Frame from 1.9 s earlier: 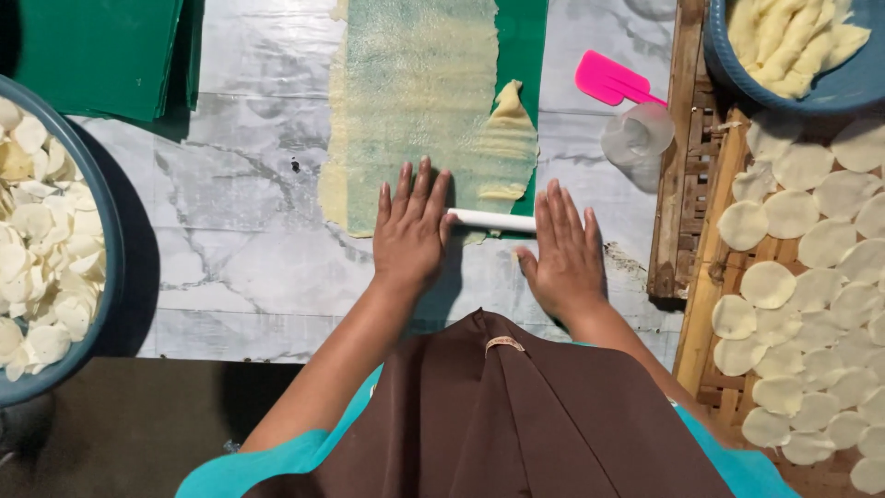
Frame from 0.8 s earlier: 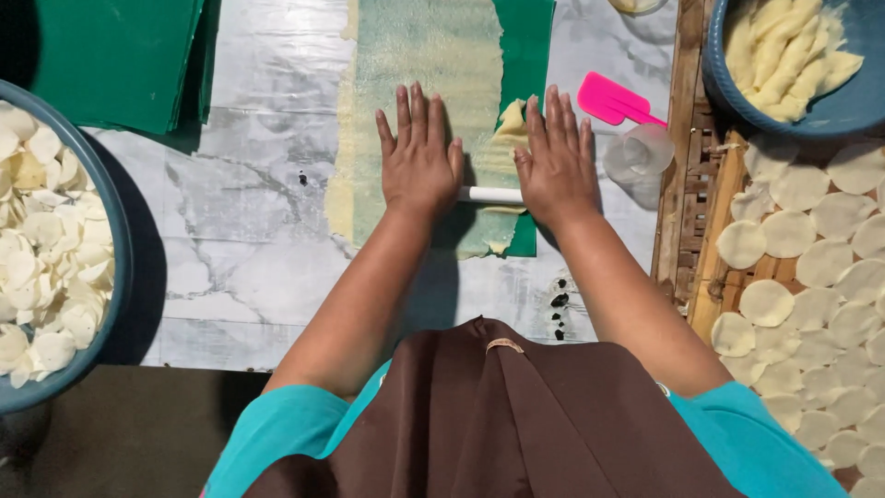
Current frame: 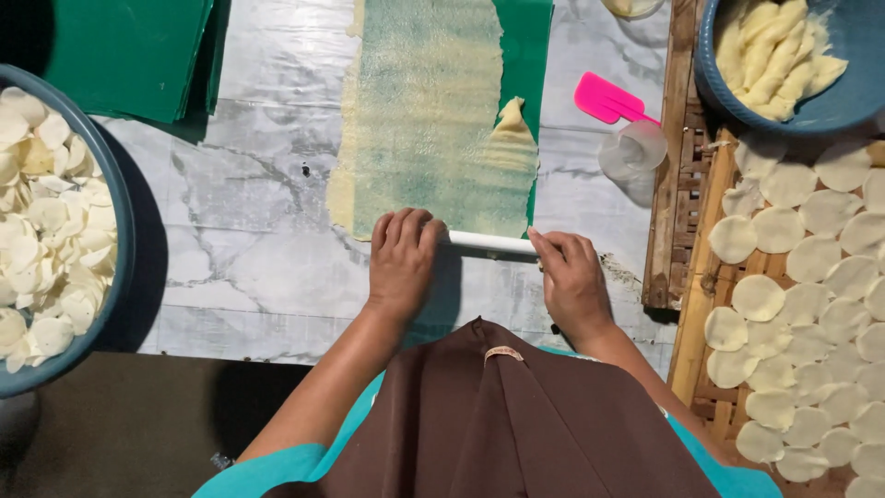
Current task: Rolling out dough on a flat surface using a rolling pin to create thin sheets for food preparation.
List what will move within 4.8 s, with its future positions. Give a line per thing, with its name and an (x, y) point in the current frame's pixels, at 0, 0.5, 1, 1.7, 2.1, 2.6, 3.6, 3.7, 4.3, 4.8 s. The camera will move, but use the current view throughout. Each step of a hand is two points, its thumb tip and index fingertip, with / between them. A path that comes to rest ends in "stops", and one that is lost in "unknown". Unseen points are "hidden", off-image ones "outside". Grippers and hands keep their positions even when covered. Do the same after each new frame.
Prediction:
white rolling pin: (491, 243) (495, 163) (492, 127) (486, 110) (480, 109) (477, 101) (484, 131) (481, 135) (505, 81) (503, 91)
left hand: (435, 238)/(442, 225) (463, 149)/(442, 112) (459, 74)/(442, 25) (471, 62)/(456, 12) (466, 56)/(450, 8) (457, 41)/(436, 1) (464, 122)/(447, 69) (457, 141)/(450, 104) (479, 78)/(459, 33) (464, 77)/(449, 35)
right hand: (547, 256)/(532, 230) (503, 163)/(531, 117) (520, 90)/(532, 92) (561, 135)/(543, 101) (514, 101)/(541, 58) (505, 90)/(537, 44) (527, 95)/(523, 76) (531, 136)/(521, 118) (517, 102)/(541, 44) (504, 113)/(542, 61)

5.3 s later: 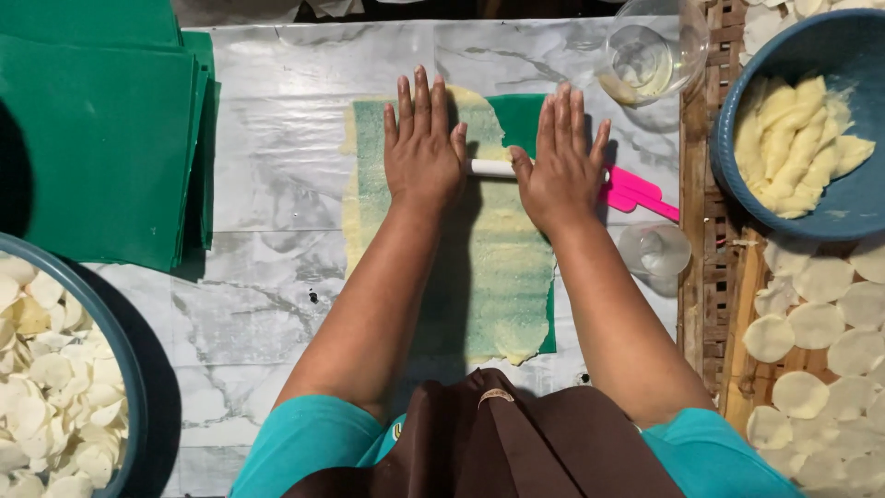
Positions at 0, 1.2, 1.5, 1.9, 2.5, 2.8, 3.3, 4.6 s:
white rolling pin: (503, 169) (497, 256) (492, 260) (491, 298) (495, 343) (499, 356) (498, 207) (493, 145)
left hand: (461, 128)/(437, 81) (446, 215)/(420, 172) (447, 217)/(423, 172) (448, 293)/(425, 244) (459, 334)/(444, 289) (438, 366)/(448, 352) (435, 215)/(447, 192) (443, 123)/(428, 74)
right hand: (512, 150)/(551, 99) (531, 218)/(548, 175) (517, 224)/(536, 178) (522, 281)/(541, 239) (526, 339)/(539, 297) (554, 360)/(547, 337) (537, 228)/(551, 184) (505, 165)/(535, 109)

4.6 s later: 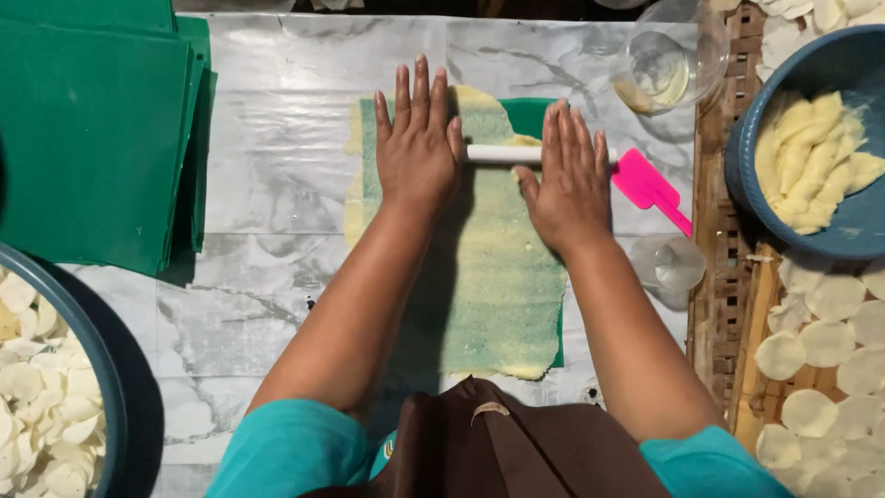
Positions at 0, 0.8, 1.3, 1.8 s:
white rolling pin: (505, 155) (503, 154) (500, 132) (508, 97)
left hand: (454, 131)/(440, 79) (452, 126)/(437, 78) (480, 147)/(463, 96) (449, 112)/(456, 96)
right hand: (516, 176)/(549, 120) (512, 164)/(546, 112) (507, 156)/(542, 100) (829, 158)/(817, 143)

